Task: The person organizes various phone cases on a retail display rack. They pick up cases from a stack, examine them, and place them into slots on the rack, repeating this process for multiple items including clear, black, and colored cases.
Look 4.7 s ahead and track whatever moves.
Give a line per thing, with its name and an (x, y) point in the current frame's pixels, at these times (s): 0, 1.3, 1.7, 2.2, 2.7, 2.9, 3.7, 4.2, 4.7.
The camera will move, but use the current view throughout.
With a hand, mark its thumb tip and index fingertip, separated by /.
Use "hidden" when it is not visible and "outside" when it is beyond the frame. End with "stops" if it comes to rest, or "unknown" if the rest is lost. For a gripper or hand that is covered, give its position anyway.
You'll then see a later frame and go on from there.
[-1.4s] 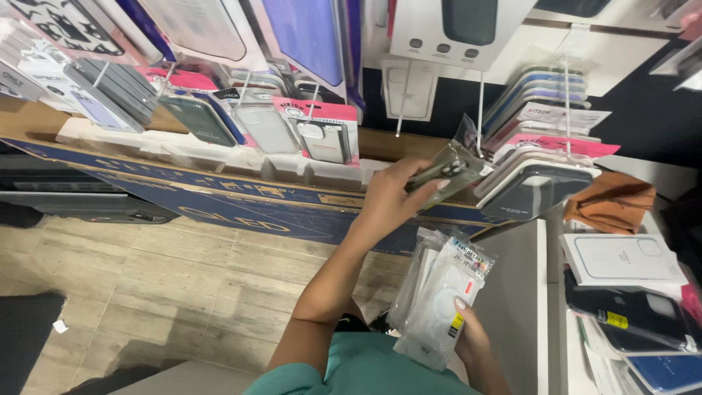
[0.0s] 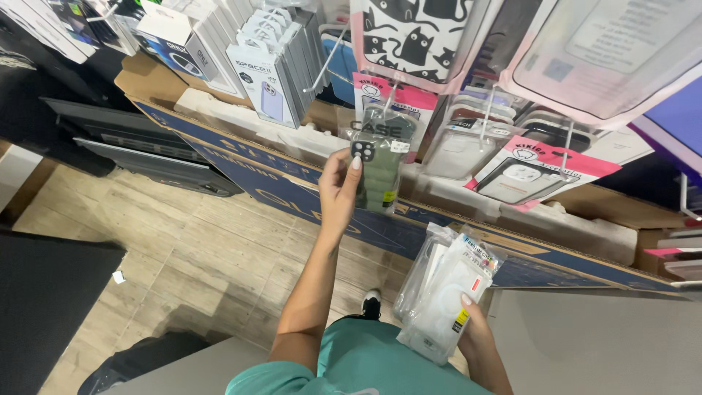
olive green case in clear bag: (376, 170) (383, 139) stops
stack of bagged clear cases: (441, 291) (441, 296) (464, 304) (546, 332) (644, 359) (665, 369) (670, 385) outside outside
small bunch of clear cases with yellow label: (452, 298) (451, 305) (473, 315) (546, 337) (637, 361) (659, 371) (648, 374) (681, 358) outside
left hand: (357, 162)/(359, 152) (366, 151)/(339, 133) (438, 238)/(437, 235) (552, 336)/(547, 301) (641, 381)/(612, 324) (666, 392)/(629, 342) (668, 386)/(640, 365) (683, 381)/(669, 352) outside/(665, 361)
right hand: (463, 296)/(447, 288) (461, 306)/(448, 293) (485, 316)/(474, 299) (554, 336)/(547, 319) (637, 372)/(635, 341) (652, 386)/(653, 350) outside/(657, 362) outside outside

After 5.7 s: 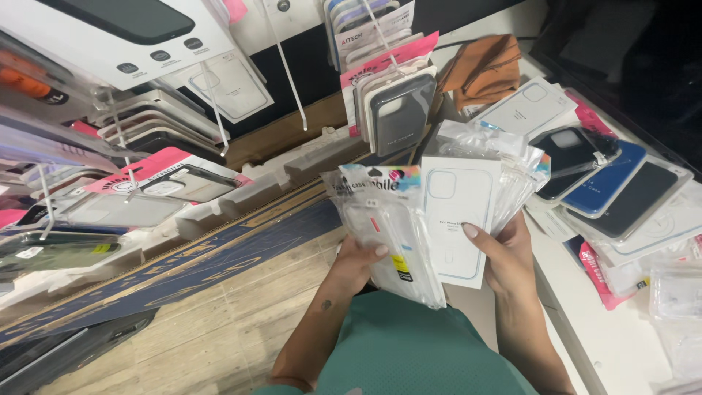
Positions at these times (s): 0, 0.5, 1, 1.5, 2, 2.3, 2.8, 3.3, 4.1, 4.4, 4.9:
stack of bagged clear cases: (499, 178) (523, 195) (487, 182) (496, 232) (410, 244) (398, 225) (381, 217) (385, 236) (399, 237) (402, 231) (407, 234)
small bunch of clear cases with yellow label: (387, 236) (410, 223) (388, 223) (339, 226) (321, 216) (327, 186) (324, 168) (297, 151) (273, 116) (303, 201) (386, 236)
white boxed phone case: (457, 222) (477, 227) (441, 210) (378, 204) (320, 192) (308, 150) (314, 134) (294, 107) (280, 56) stops
left hand: (394, 248)/(387, 214) (420, 237)/(410, 213) (410, 241)/(396, 214) (360, 237)/(346, 212) (355, 243)/(347, 226) (348, 219)/(334, 190) (337, 198)/(324, 174) (307, 158)/(288, 151) (293, 133)/(267, 118) (312, 199)/(299, 183) (401, 240)/(372, 209)
right hand: (465, 226)/(486, 194) (496, 220)/(504, 205) (471, 210)/(476, 197) (506, 232)/(488, 201) (418, 252)/(411, 230) (405, 230)/(396, 207) (388, 214)/(381, 200) (392, 227)/(386, 216) (409, 228)/(405, 218) (411, 221)/(409, 213) (411, 216)/(405, 213)

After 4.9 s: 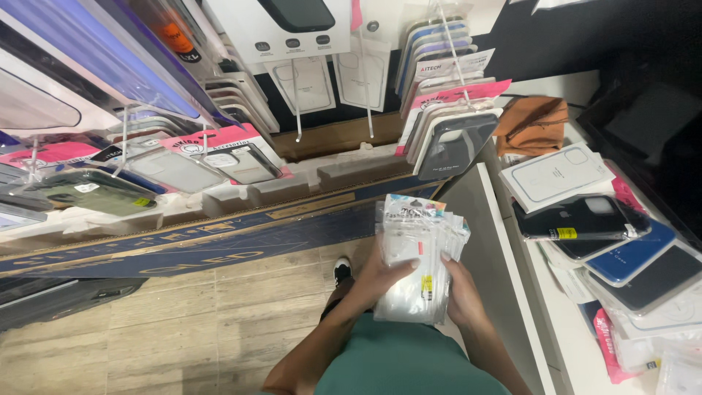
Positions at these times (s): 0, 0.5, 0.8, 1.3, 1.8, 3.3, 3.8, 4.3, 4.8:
stack of bagged clear cases: (430, 263) (447, 275) (446, 293) (455, 292) (474, 288) (483, 289) (480, 280) (434, 259) (373, 258)
small bunch of clear cases with yellow label: (409, 261) (452, 275) (454, 293) (465, 294) (483, 291) (494, 295) (491, 283) (443, 257) (380, 256)
dark gray case in white tray: (457, 145) (457, 145) (457, 145) (465, 143) (460, 160) (449, 266) (444, 260) (398, 264) (334, 266)
cream white phone case: hidden hidden hidden hidden hidden (462, 136) (473, 156) (369, 213) (221, 233)
left hand: (425, 267)/(401, 232) (442, 254)/(421, 214) (433, 174)/(411, 146) (454, 156)/(427, 143) (452, 171)/(435, 166) (451, 155)/(432, 146) (452, 177)/(445, 161) (350, 225)/(347, 210) (209, 246)/(205, 233)
right hand: (438, 248)/(430, 244) (463, 277)/(443, 262) (472, 292)/(456, 288) (476, 298)/(456, 287) (494, 286)/(476, 280) (511, 288)/(485, 281) (501, 283)/(479, 271) (452, 253)/(432, 246) (387, 252)/(374, 252)

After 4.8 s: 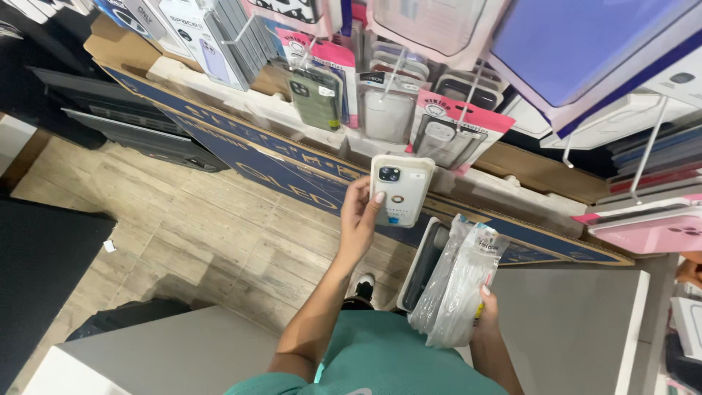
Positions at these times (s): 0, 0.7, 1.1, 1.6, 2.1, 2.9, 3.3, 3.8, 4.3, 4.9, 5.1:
stack of bagged clear cases: (461, 282) (427, 282) (425, 282) (420, 281) (432, 294) (429, 295) (430, 299) (432, 300) (431, 301) (478, 332) (511, 351)
small bunch of clear cases with yellow label: (469, 285) (435, 285) (433, 285) (428, 283) (439, 299) (435, 300) (436, 304) (437, 304) (437, 306) (483, 340) (519, 359)
dark gray case in white tray: (423, 267) (392, 264) (391, 262) (387, 262) (403, 270) (399, 271) (402, 272) (404, 272) (406, 273) (458, 295) (489, 313)
cream white phone case: (399, 191) (382, 171) (357, 156) (381, 167) (444, 171) (445, 149) (457, 133) (458, 125) (459, 122) (454, 119) (454, 119)
left hand: (381, 195)/(379, 181) (363, 173)/(365, 157) (338, 159)/(339, 142) (360, 167)/(363, 151) (419, 169)/(425, 155) (421, 153)/(423, 140) (437, 170)/(437, 165) (466, 157)/(471, 130) (464, 152)/(470, 124) (564, 232)/(573, 213) (637, 241)/(631, 197)
right hand: (481, 287)/(463, 277) (443, 286)/(429, 277) (441, 287)/(427, 273) (435, 282)/(422, 272) (447, 301)/(438, 288) (446, 302)/(434, 285) (447, 305)/(434, 290) (447, 307)/(433, 290) (448, 307)/(436, 293) (495, 345)/(484, 326) (532, 370)/(518, 346)

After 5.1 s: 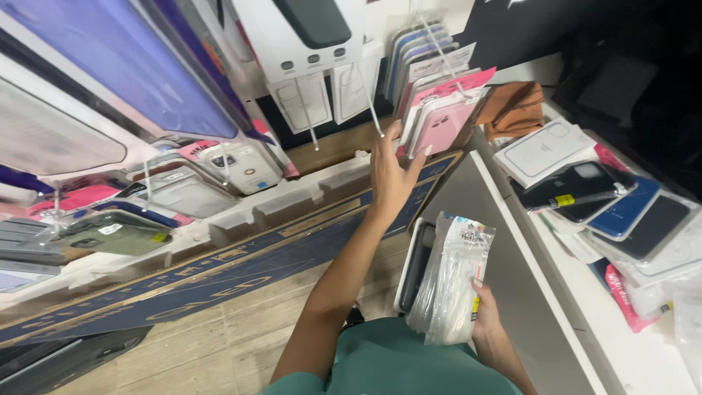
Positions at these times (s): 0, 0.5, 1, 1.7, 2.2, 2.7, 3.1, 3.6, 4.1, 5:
stack of bagged clear cases: (452, 280) (481, 259) (475, 253) (475, 252) (457, 259) (388, 268) (348, 286) (338, 288) (341, 293) (442, 277)
small bunch of clear cases with yellow label: (461, 281) (489, 259) (484, 252) (485, 250) (465, 256) (394, 264) (354, 281) (345, 284) (347, 291) (451, 278)
dark gray case in white tray: (416, 267) (441, 252) (438, 251) (439, 249) (424, 273) (358, 288) (317, 298) (307, 295) (307, 300) (406, 268)
pink case in white tray: (442, 125) (448, 129) (437, 127) (446, 128) (457, 166) (273, 249) (154, 288) (118, 270) (116, 244) (115, 247)
left hand: (427, 151)/(400, 125) (443, 141)/(420, 133) (439, 144)/(413, 133) (452, 134)/(431, 130) (451, 181)/(432, 186) (262, 251)/(248, 244) (130, 289)/(125, 278) (92, 268)/(94, 253) (109, 249)/(91, 254) (369, 195)/(364, 181)
right hand: (472, 281)/(455, 271) (498, 255)/(476, 252) (498, 241)/(473, 249) (495, 244)/(475, 243) (471, 247)/(457, 247) (400, 259)/(387, 261) (358, 275)/(347, 278) (349, 278)/(342, 279) (349, 285)/(340, 285) (462, 275)/(448, 270)

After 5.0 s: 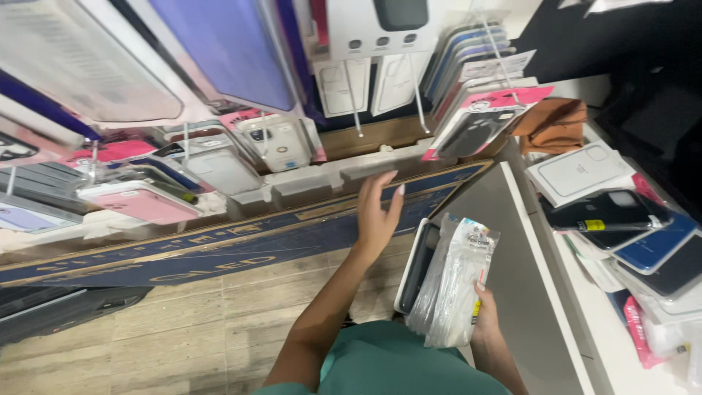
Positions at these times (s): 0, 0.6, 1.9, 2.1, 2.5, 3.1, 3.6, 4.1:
stack of bagged clear cases: (453, 282) (512, 290) (495, 269) (477, 265) (432, 262) (395, 275) (390, 283) (412, 289)
small bunch of clear cases with yellow label: (463, 284) (522, 292) (504, 267) (486, 262) (440, 260) (402, 274) (398, 284) (419, 291)
dark gray case in white tray: (418, 268) (472, 272) (458, 261) (439, 260) (395, 266) (359, 270) (353, 276) (377, 275)
black case in pink-topped package: (479, 128) (475, 127) (470, 182) (405, 201) (314, 217) (295, 189) (305, 159) (291, 154)
left hand: (400, 189)/(396, 173) (490, 144)/(465, 136) (461, 198)/(454, 187) (396, 218)/(392, 209) (305, 235)/(305, 244) (282, 202)/(284, 196) (295, 181)/(284, 201) (282, 177)/(278, 187)
right hand: (475, 283)/(460, 276) (537, 288)/(515, 279) (515, 261)/(489, 256) (497, 257)/(479, 257) (449, 254)/(435, 257) (410, 271)/(396, 264) (406, 281)/(391, 278) (428, 289)/(412, 282)

